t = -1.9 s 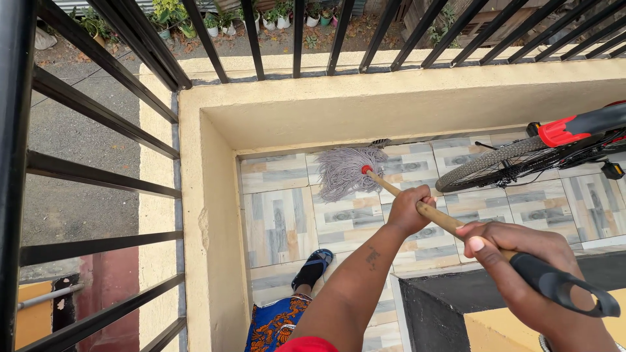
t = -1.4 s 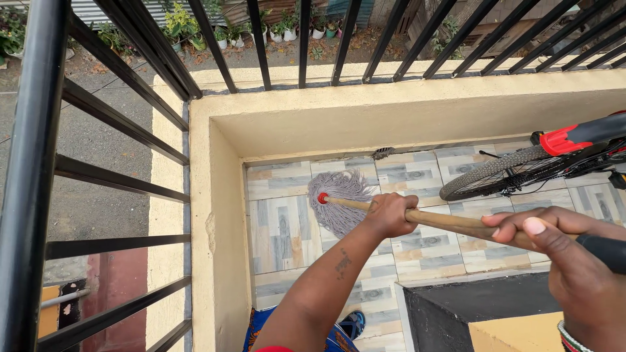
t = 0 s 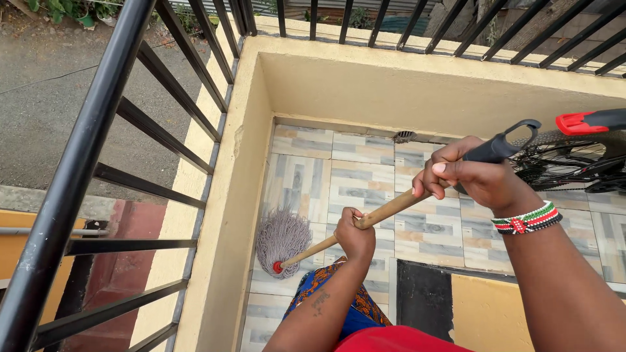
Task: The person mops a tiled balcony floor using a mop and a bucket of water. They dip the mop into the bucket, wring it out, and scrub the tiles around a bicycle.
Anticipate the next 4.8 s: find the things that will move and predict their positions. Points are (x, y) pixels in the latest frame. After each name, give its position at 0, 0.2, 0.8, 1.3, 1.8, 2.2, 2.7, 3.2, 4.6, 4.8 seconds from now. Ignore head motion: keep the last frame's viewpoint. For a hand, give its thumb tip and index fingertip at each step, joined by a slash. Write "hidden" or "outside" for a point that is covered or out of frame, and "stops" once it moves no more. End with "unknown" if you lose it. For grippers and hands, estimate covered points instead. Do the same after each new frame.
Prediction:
string mop with wooden handle: (331, 242) (343, 226) (361, 181) (337, 148) (332, 128) (330, 126) (327, 165) (343, 147) (339, 150) (323, 156)
left hand: (368, 213)/(361, 217) (379, 207)/(377, 205) (417, 187)/(405, 198) (380, 161)/(368, 172) (379, 133)/(367, 147) (380, 127)/(371, 137) (378, 151)/(369, 167) (384, 142)/(376, 159) (383, 167)/(373, 172) (364, 169)/(353, 174)
right hand: (441, 168)/(441, 190) (459, 170)/(474, 197) (515, 179)/(508, 210) (431, 176)/(438, 211) (409, 84)/(417, 123) (398, 75)/(410, 107) (499, 47)/(496, 89) (502, 87)/(513, 122) (468, 181)/(454, 203) (425, 194)/(420, 216)

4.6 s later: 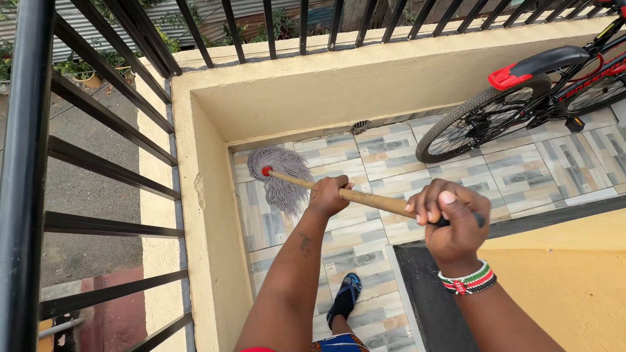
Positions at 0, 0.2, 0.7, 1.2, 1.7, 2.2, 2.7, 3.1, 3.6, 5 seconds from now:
string mop with wooden handle: (308, 185) (294, 195) (336, 231) (388, 194) (419, 242) (335, 341) outside outside outside (297, 343)
left hand: (356, 183)/(348, 189) (338, 188)/(329, 196) (378, 216)/(372, 210) (423, 194)/(420, 179) (459, 237)/(447, 236) (390, 296)/(384, 297) (358, 303)/(356, 307) (347, 332)/(344, 336) outside (322, 315)/(301, 303)
right hand: (446, 196)/(440, 219) (409, 219)/(411, 241) (525, 177)/(541, 204) (529, 182)/(553, 206) (549, 253)/(564, 288) outside outside outside outside outside

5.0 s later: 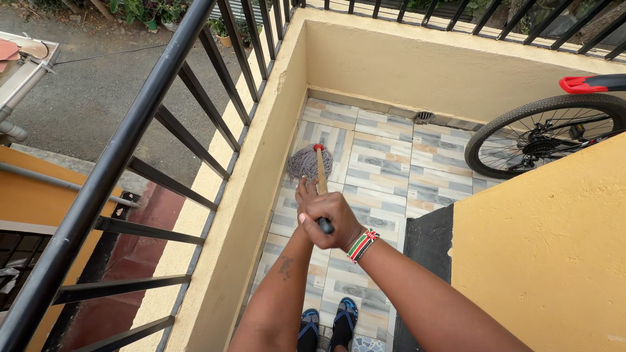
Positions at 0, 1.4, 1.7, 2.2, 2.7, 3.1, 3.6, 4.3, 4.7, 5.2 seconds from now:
string mop with wooden handle: (322, 178) (377, 277) (326, 290) (323, 321) (365, 351) outside (286, 315) outside outside outside
left hand: (336, 201)/(325, 182) (436, 303)/(424, 293) (379, 310)/(369, 302) (375, 332)/(362, 333) outside outside (350, 324)/(337, 326) outside outside outside
right hand: (306, 218)/(318, 226) outside outside outside outside outside outside outside outside outside

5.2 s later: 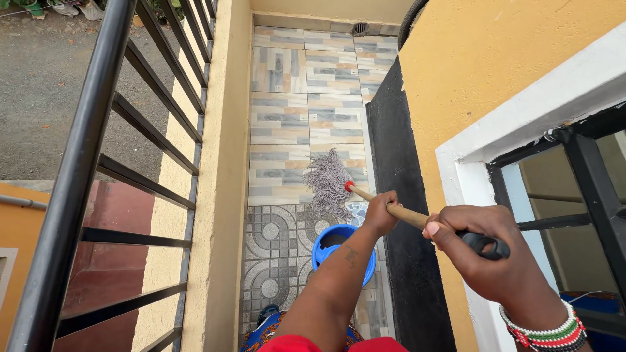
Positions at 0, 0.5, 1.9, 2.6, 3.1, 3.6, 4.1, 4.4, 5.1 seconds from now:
string mop with wooden handle: (391, 207) (348, 259) (298, 209) (377, 176) (367, 258) (324, 289) outside outside outside
left hand: (402, 206)/(391, 210) (362, 254)/(360, 252) (312, 209)/(300, 202) (323, 246)/(314, 229) (379, 264)/(375, 241) (351, 280)/(339, 270) (328, 345)/(315, 339) outside outside
right hand: (431, 226)/(434, 236) (435, 251)/(427, 283) (271, 269)/(297, 275) (420, 194)/(412, 214) (407, 271)/(394, 298) (383, 303)/(368, 322) outside outside outside

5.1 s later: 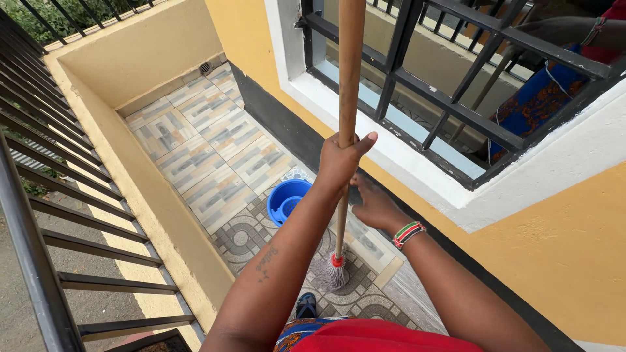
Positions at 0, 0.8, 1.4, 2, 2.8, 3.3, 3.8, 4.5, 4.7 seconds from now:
string mop with wooden handle: (346, 137) (301, 124) (294, 121) (319, 147) (370, 205) (375, 223) (428, 211) (406, 212) (398, 215)
blue mop bucket with wringer: (291, 203) (291, 203) (291, 203) (291, 203) (304, 212) (330, 238) (341, 234) stops
left hand: (374, 136)/(353, 152) (280, 159)/(285, 160) (274, 166)/(279, 168) (294, 175)/(299, 178) (386, 215)/(379, 217) (389, 240)/(384, 236) (355, 234)/(352, 228) stops
right hand: (353, 207)/(352, 177) (288, 101)/(294, 82) (293, 103)/(298, 87) (326, 112)/(336, 132) (400, 166)/(415, 198) (371, 169)/(391, 202) (486, 152)/(498, 189) (418, 177)/(432, 204) (403, 185)/(420, 209)

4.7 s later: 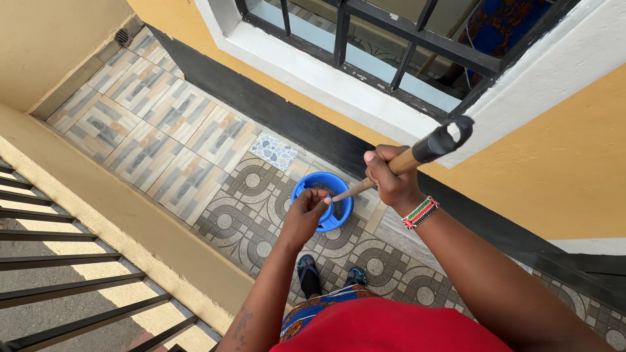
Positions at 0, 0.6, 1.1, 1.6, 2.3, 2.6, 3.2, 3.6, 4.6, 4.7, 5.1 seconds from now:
string mop with wooden handle: (365, 184) (361, 177) (342, 175) (361, 173) (374, 164) (363, 153) (356, 159) (354, 160) (373, 164) (371, 149) (360, 138)
left hand: (329, 202)/(330, 200) (309, 205)/(309, 203) (298, 196)/(300, 194) (317, 183)/(317, 181) (317, 200)/(315, 198) (317, 197)/(315, 196) (316, 193)/(316, 191) (316, 198)/(316, 196) (317, 204)/(317, 203) (321, 199)/(321, 197) (371, 141)/(363, 155)
right hand: (363, 149)/(387, 171) (374, 141)/(388, 164) (353, 140)/(368, 159) (352, 156)/(370, 169) (358, 136)/(379, 147) (348, 132)/(370, 144) (342, 138)/(362, 148) (338, 141)/(358, 151) (369, 152)/(387, 160) (362, 129)/(384, 134) (327, 84)/(363, 97)

